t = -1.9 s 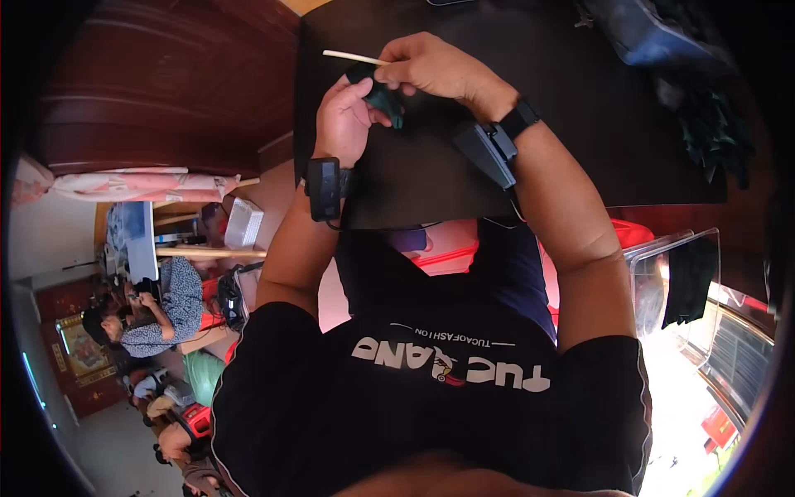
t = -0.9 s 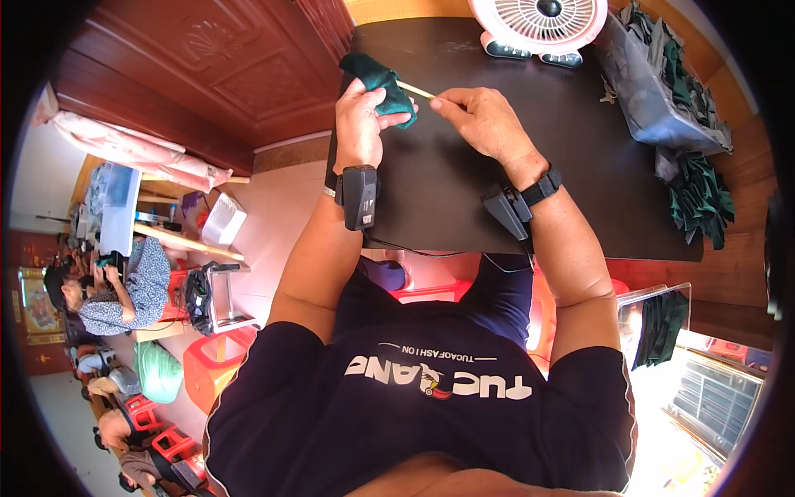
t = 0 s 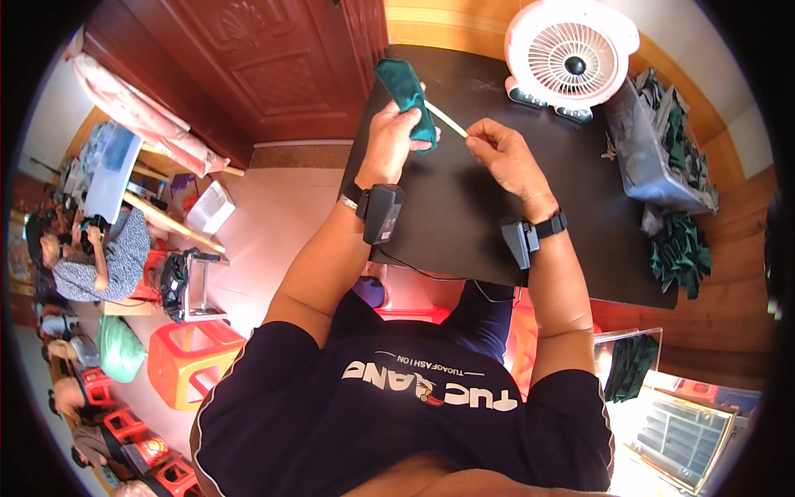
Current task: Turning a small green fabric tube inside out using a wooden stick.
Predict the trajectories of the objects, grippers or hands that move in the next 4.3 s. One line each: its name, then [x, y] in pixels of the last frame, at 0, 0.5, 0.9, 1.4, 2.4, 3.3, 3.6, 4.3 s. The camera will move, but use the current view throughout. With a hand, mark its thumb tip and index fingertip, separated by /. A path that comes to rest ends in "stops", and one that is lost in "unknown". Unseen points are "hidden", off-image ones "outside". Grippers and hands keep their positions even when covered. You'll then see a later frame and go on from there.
green fabric tube: [410, 99] [438, 94] [415, 115] [418, 118] [423, 128] [417, 129] [419, 139] [420, 132]
thin wooden stick: [461, 132] [468, 115] [453, 133] [452, 133] [453, 134] [444, 145] [441, 149] [448, 141]
left hand: [418, 109]/[422, 92] [429, 122]/[427, 91] [393, 105]/[418, 88] [397, 105]/[424, 91] [385, 111]/[398, 95] [376, 111]/[389, 98] [386, 116]/[399, 110] [383, 112]/[398, 102]
right hand: [467, 148]/[467, 143] [472, 130]/[470, 133] [464, 139]/[463, 145] [462, 139]/[458, 147] [469, 140]/[471, 145] unknown

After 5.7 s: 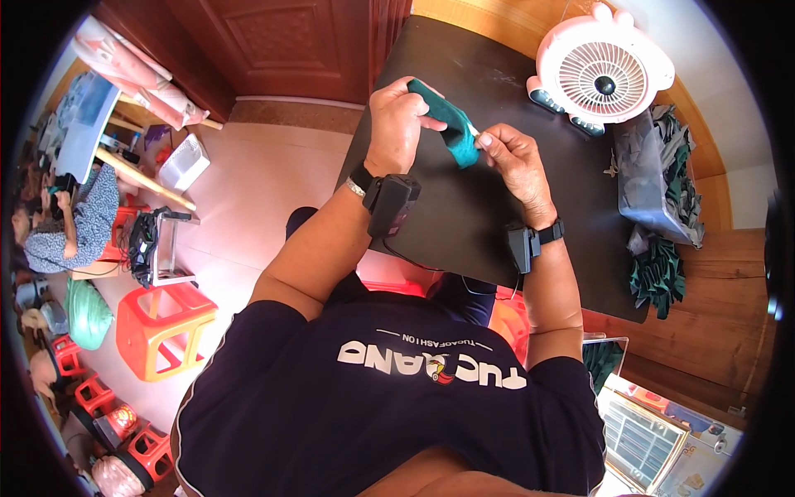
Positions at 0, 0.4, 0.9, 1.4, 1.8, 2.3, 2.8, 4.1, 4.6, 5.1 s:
green fabric tube: [451, 121] [441, 115] [449, 128] [452, 121] [458, 108] [448, 113] [446, 112] [452, 108] [443, 112] [435, 104]
left hand: [420, 101]/[438, 96] [414, 99]/[430, 93] [425, 107]/[440, 103] [425, 103]/[439, 98] [436, 100]/[447, 97] [432, 84]/[443, 93] [421, 75]/[431, 73] [418, 83]/[428, 62] [433, 97]/[454, 81] [419, 79]/[436, 62]
right hand: [479, 140]/[478, 150] [484, 137]/[486, 140] [474, 140]/[473, 157] [475, 133]/[476, 147] [494, 128]/[486, 150] [489, 134]/[484, 154] [485, 134]/[483, 155] [482, 127]/[481, 141] [475, 132]/[473, 149] [476, 130]/[478, 146]

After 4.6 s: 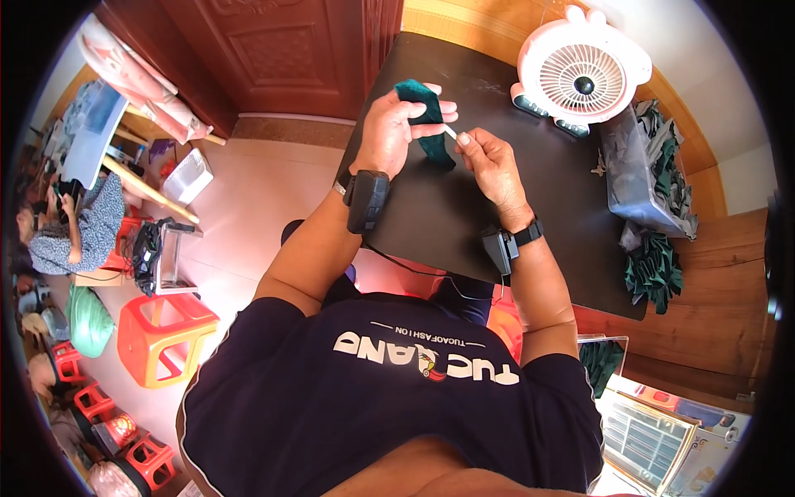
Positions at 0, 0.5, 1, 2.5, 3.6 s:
left hand: [418, 105]/[437, 91] [404, 89]/[419, 74] [406, 86]/[423, 75] [393, 80]/[412, 71] [389, 100]/[404, 90]

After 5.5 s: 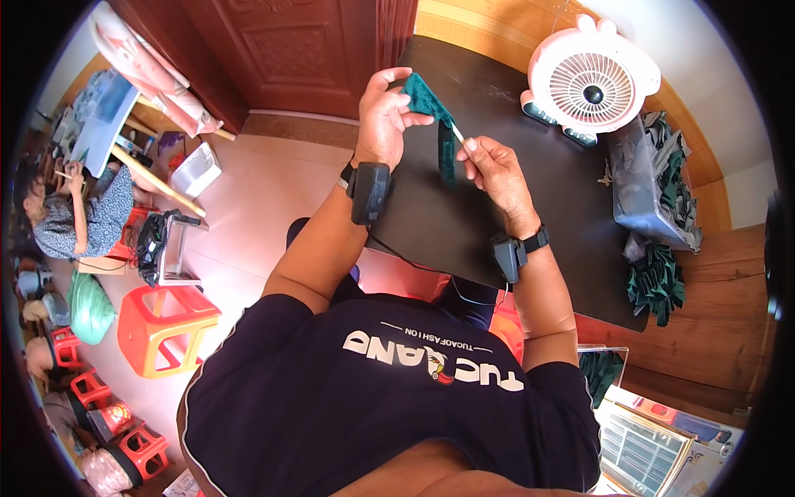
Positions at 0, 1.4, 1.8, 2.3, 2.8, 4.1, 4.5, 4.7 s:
green fabric tube: [442, 118] [449, 122] [444, 126] [443, 134] [443, 130] [456, 114] stops
thin wooden stick: [458, 135] [463, 136] [462, 142] [457, 146] [457, 140] [464, 132] [471, 131] [472, 127]
left hand: [401, 95]/[412, 80] [388, 98]/[392, 75] [403, 101]/[420, 80] [403, 109]/[415, 110] [401, 102]/[413, 104] [408, 87]/[419, 95] [406, 93]/[415, 97] [409, 97]/[419, 86]
right hand: [464, 144]/[459, 162] [468, 144]/[466, 162] [461, 154]/[466, 158] [463, 148]/[465, 157] [467, 147]/[463, 162] [471, 148]/[476, 145] stops

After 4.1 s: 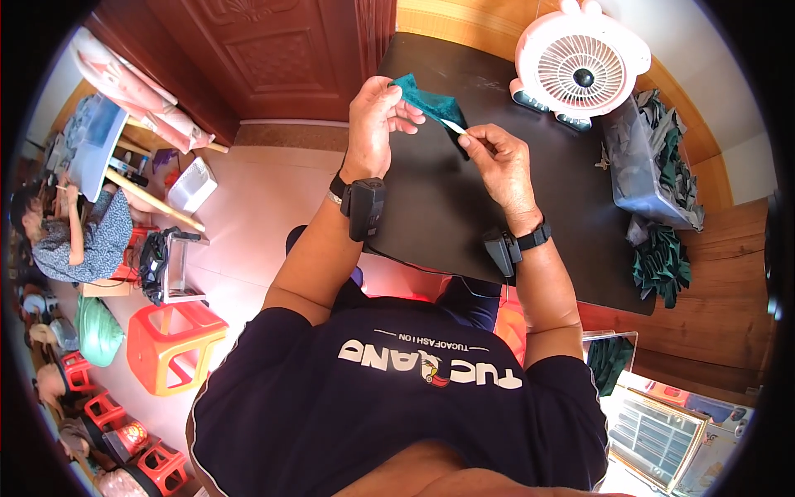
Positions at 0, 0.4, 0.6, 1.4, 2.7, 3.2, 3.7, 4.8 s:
green fabric tube: [445, 109] [450, 106] [447, 110] [433, 131] [428, 121] [445, 101] [438, 110] [426, 123]
left hand: [393, 86]/[405, 93] [392, 93]/[402, 95] [395, 96]/[404, 84] [399, 101]/[408, 101] [389, 86]/[401, 88] [399, 94]/[411, 101] [367, 81]/[396, 71] [399, 90]/[422, 79]
right hand: [463, 143]/[468, 139] [468, 138]/[473, 135] [469, 135]/[470, 138] [465, 141]/[460, 154] [464, 143]/[465, 148] [474, 132]/[479, 135] [472, 134]/[479, 130] [461, 140]/[453, 155]

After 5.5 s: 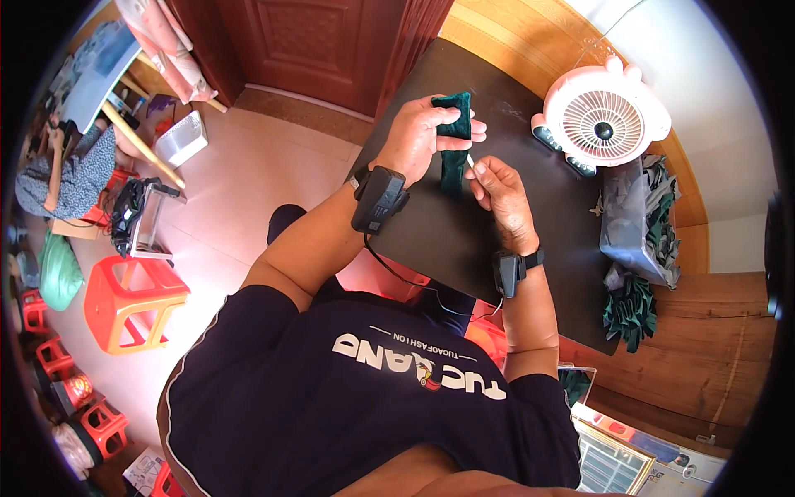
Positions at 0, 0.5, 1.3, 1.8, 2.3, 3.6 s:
green fabric tube: [455, 140] [453, 139] [484, 148] [469, 167] [434, 207] [405, 249]
thin wooden stick: [471, 162] [469, 154] [516, 145] [527, 166] stops
left hand: [453, 108]/[466, 109] [452, 109]/[465, 110] [471, 84]/[490, 89] [413, 119]/[425, 120] [392, 216]/[412, 190] [359, 230]/[377, 223]
right hand: [478, 162]/[469, 178] [472, 161]/[472, 167] [527, 158]/[513, 142] [510, 205]/[507, 193] [439, 234]/[463, 194] [442, 282]/[444, 267]

